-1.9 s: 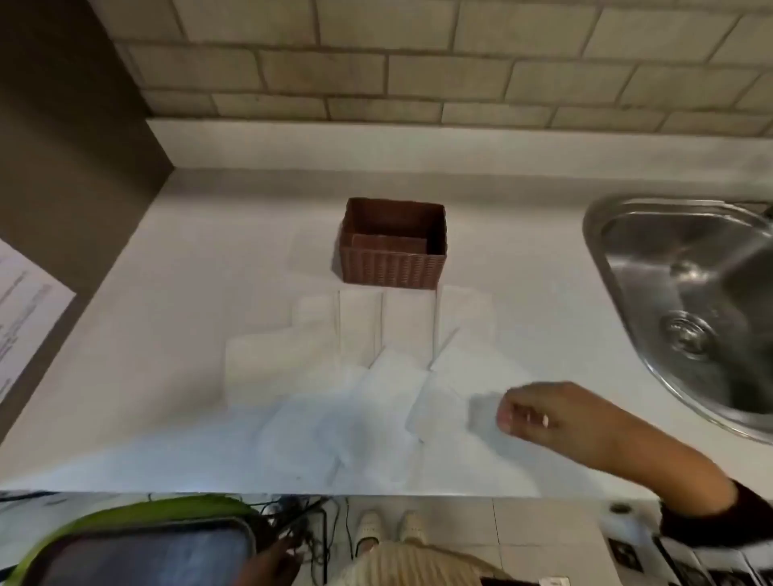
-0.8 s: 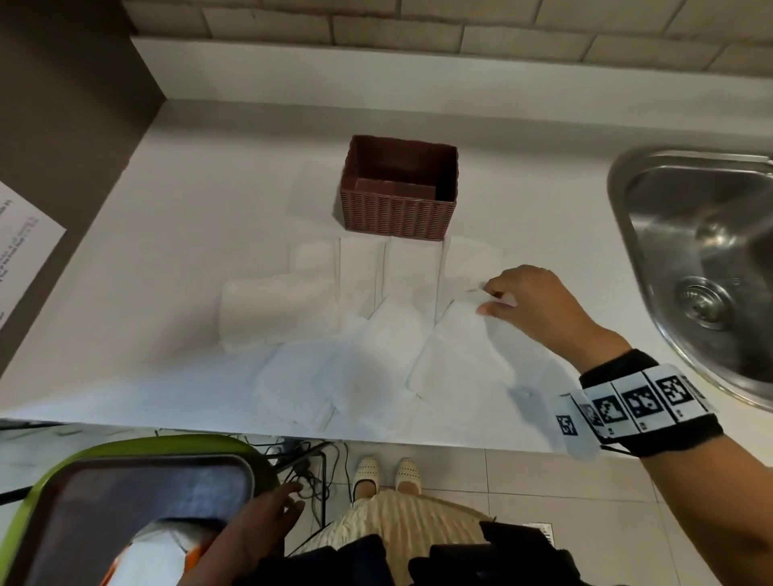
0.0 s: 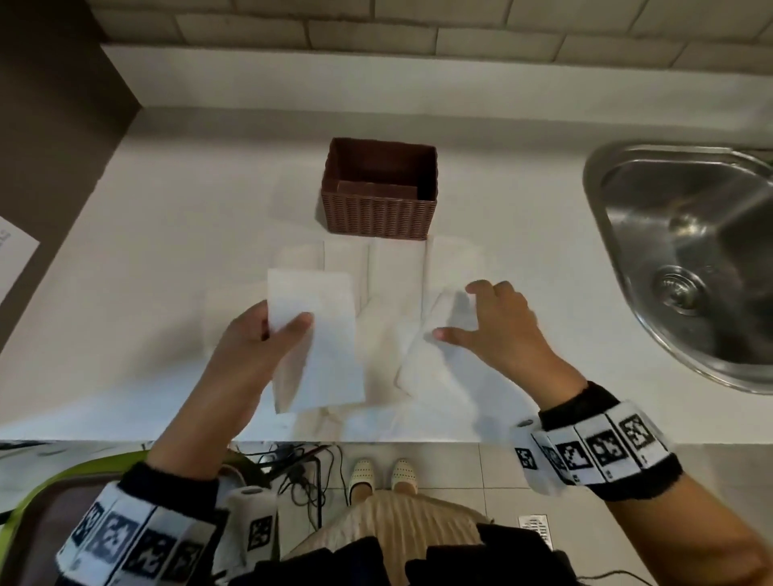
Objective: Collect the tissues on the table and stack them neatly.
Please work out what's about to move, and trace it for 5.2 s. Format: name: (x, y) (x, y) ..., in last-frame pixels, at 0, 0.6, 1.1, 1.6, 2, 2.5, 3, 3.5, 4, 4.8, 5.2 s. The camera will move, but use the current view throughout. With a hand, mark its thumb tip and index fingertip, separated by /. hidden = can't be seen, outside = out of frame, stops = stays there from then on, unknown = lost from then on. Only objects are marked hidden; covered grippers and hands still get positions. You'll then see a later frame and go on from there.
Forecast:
stack of white tissues: (316, 341) (259, 358) (264, 354) (296, 359) (298, 369) (330, 340) (373, 334) (291, 332) (271, 330) (326, 350) (282, 322)
white folded tissue: (441, 356) (442, 341) (469, 331) (457, 345) (471, 337) (481, 312) (406, 332) hidden hidden hidden hidden
white folded tissue: hidden hidden hidden hidden hidden hidden hidden (452, 359) (454, 327) (345, 350) hidden
left hand: (305, 316)/(312, 308) (245, 333)/(260, 332) (249, 332)/(264, 326) (278, 331)/(291, 327) (278, 335)/(287, 326) (307, 314)/(326, 310) (373, 276)/(394, 296) (271, 304)/(289, 303) (247, 307)/(265, 304) (326, 300)/(343, 312) (254, 287)/(275, 286)
right hand: (430, 333)/(467, 299) (442, 343)/(480, 296) (465, 309)/(476, 311) (477, 353)/(441, 321) (467, 326)/(466, 315) (456, 275)/(453, 275) (385, 281)/(391, 282) (438, 346)/(480, 306) (465, 307)/(481, 306) (344, 303)/(357, 306) (360, 328)/(396, 289)

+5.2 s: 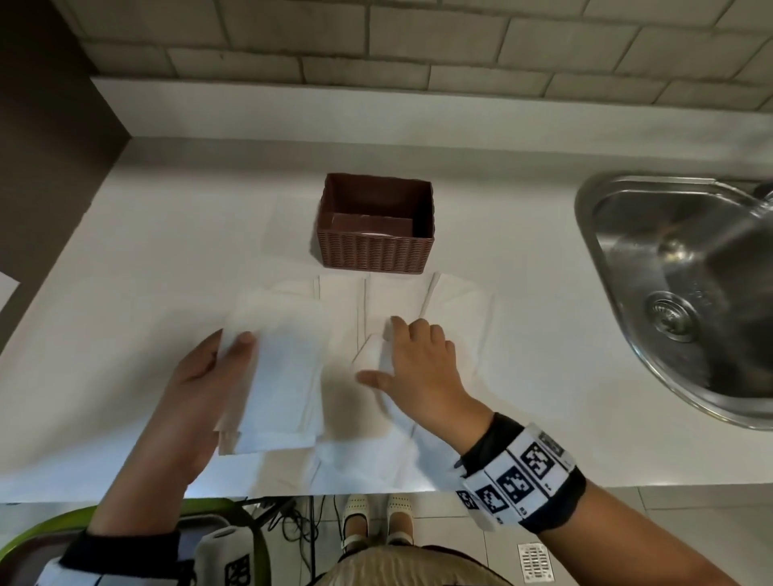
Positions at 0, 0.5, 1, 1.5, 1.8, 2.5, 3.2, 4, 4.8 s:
stack of white tissues: (278, 375) (256, 387) (242, 378) (312, 420) (312, 425) (284, 412) (315, 388) (356, 374) (271, 389)
white folded tissue: (377, 387) (374, 404) (371, 406) (330, 425) hidden hidden hidden hidden hidden
white folded tissue: (461, 314) (461, 314) (461, 314) (461, 314) (461, 314) (446, 327) (460, 318) (371, 352) hidden
bunch of white folded tissues: (395, 300) (395, 300) (395, 300) (395, 300) (395, 300) (395, 300) (395, 300) hidden (390, 334)
left hand: (248, 335)/(270, 333) (227, 355)/(249, 351) (211, 351)/(226, 343) (303, 353)/(330, 356) (307, 372)/(315, 358) (275, 368)/(287, 359) (293, 352)/(302, 340) (347, 334)/(338, 334) (247, 362)/(256, 353)
right hand: (358, 370)/(394, 327) (366, 373)/(383, 352) (380, 361)/(387, 361) (322, 356)/(322, 348) (328, 343)/(324, 337) (438, 327)/(466, 273) (461, 301)/(455, 289) (364, 294)/(365, 281) (387, 313)/(394, 283)

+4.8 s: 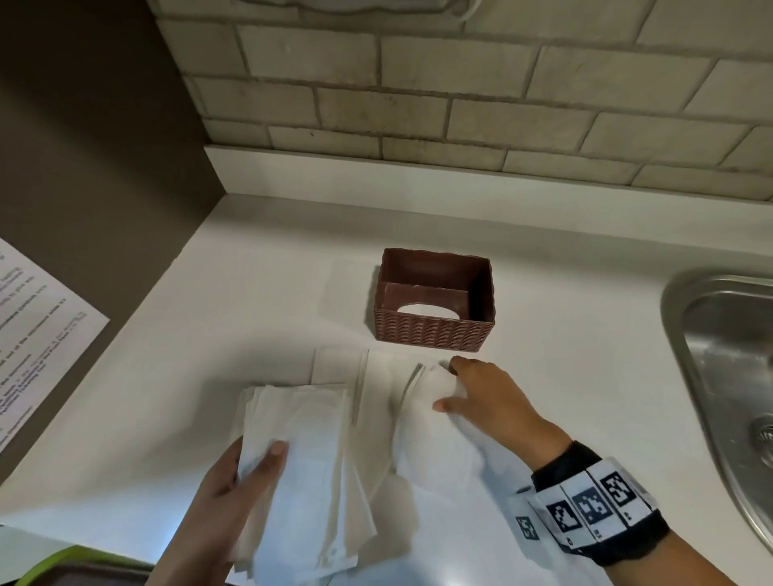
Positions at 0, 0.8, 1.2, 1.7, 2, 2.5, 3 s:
stack of white tissues: (300, 477) (256, 490) (259, 463) (278, 427) (301, 465) (173, 477) (149, 524)
bunch of white folded tissues: (432, 429) (398, 412) (397, 420) (407, 443) (324, 459) hidden hidden
left hand: (282, 442)/(292, 434) (222, 460)/(236, 454) (229, 435)/(241, 429) (260, 402)/(268, 387) (299, 413)/(311, 396) (147, 457)/(159, 443) (113, 500)/(134, 484)
right hand: (432, 403)/(443, 368) (379, 394)/(389, 341) (387, 391)/(404, 374) (402, 402)/(388, 397) (299, 412)/(301, 395) (365, 353)/(370, 346) (300, 440)/(311, 374)

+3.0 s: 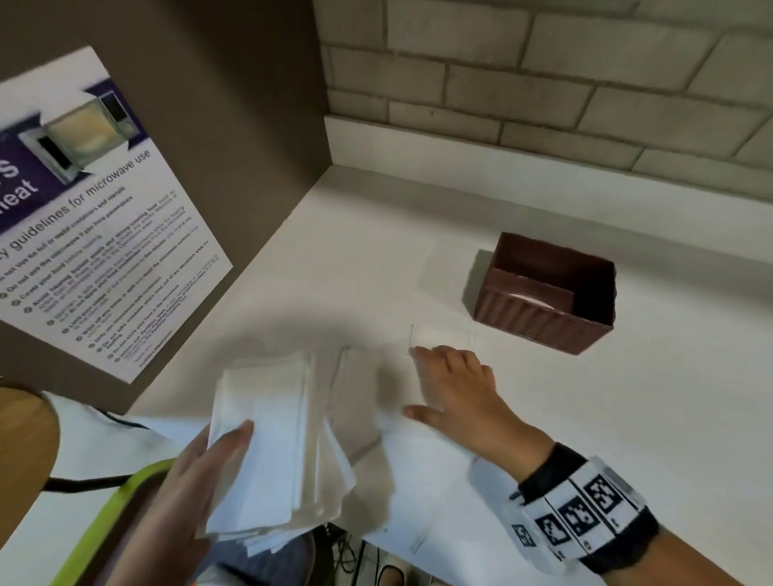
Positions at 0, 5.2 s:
stack of white tissues: (275, 449) (442, 395)
left hand: (252, 421)/(263, 412) (447, 427)/(425, 386)
right hand: (402, 405)/(414, 346) (468, 369)/(477, 338)

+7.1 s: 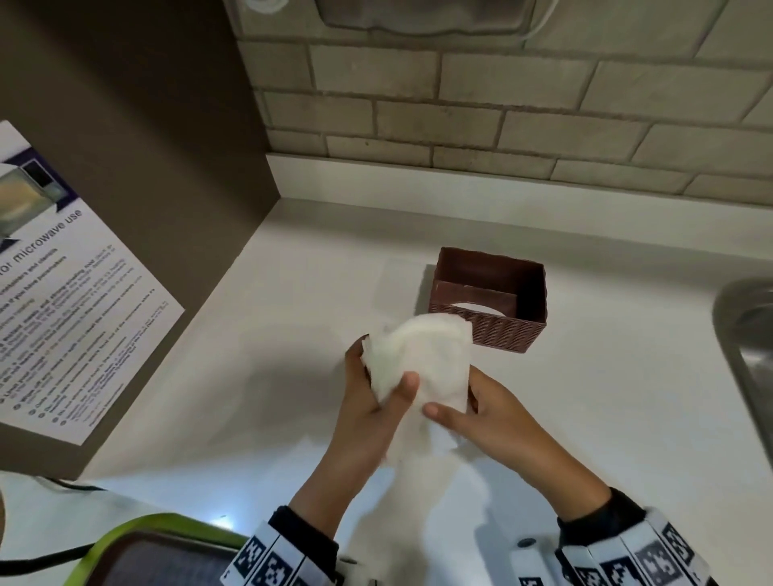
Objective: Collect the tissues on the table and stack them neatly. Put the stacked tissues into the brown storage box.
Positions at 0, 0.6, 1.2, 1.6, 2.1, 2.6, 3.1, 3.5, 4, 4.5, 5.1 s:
stack of white tissues: (420, 365) (434, 370) (436, 438) (435, 432) (449, 418) (451, 405) (462, 414) (497, 274) (490, 291) (490, 304) (486, 294)
left hand: (420, 379)/(387, 340) (390, 381)/(384, 369) (412, 422)/(373, 367) (417, 458)/(377, 370) (407, 399)/(408, 378) (402, 358)/(394, 362) (419, 387)/(394, 353) (452, 265)/(467, 250) (452, 286)/(463, 264) (462, 304)/(465, 296) (466, 291)/(472, 309)
right hand: (421, 403)/(425, 363) (439, 385)/(429, 365) (448, 412)/(473, 363) (462, 456)/(456, 409) (458, 417)/(471, 371) (502, 366)/(500, 360) (482, 405)/(471, 383) (545, 275)/(558, 249) (537, 281)/(514, 274) (520, 303)/(508, 283) (525, 313)/(510, 284)

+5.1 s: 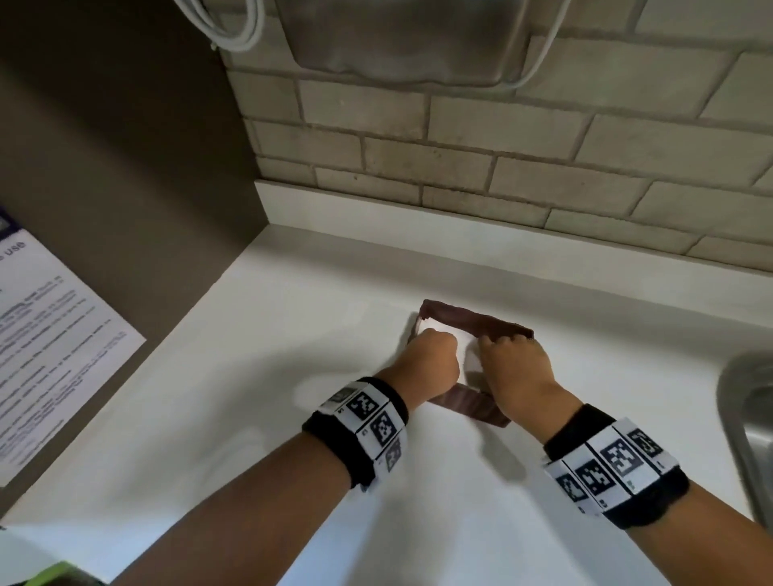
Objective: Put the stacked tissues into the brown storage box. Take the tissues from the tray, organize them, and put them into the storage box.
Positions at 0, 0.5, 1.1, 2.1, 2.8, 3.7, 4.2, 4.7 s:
thick stack of white tissues: hidden outside outside outside outside outside (423, 474) (434, 471)
left hand: (439, 348)/(444, 367) (322, 499)/(343, 461) outside outside outside outside/(93, 545) (379, 448)/(429, 424) (412, 413)/(425, 390)
right hand: (501, 377)/(489, 342) (494, 370)/(494, 336) outside outside outside (271, 517)/(271, 471) (473, 455)/(445, 419) (470, 482)/(503, 441)

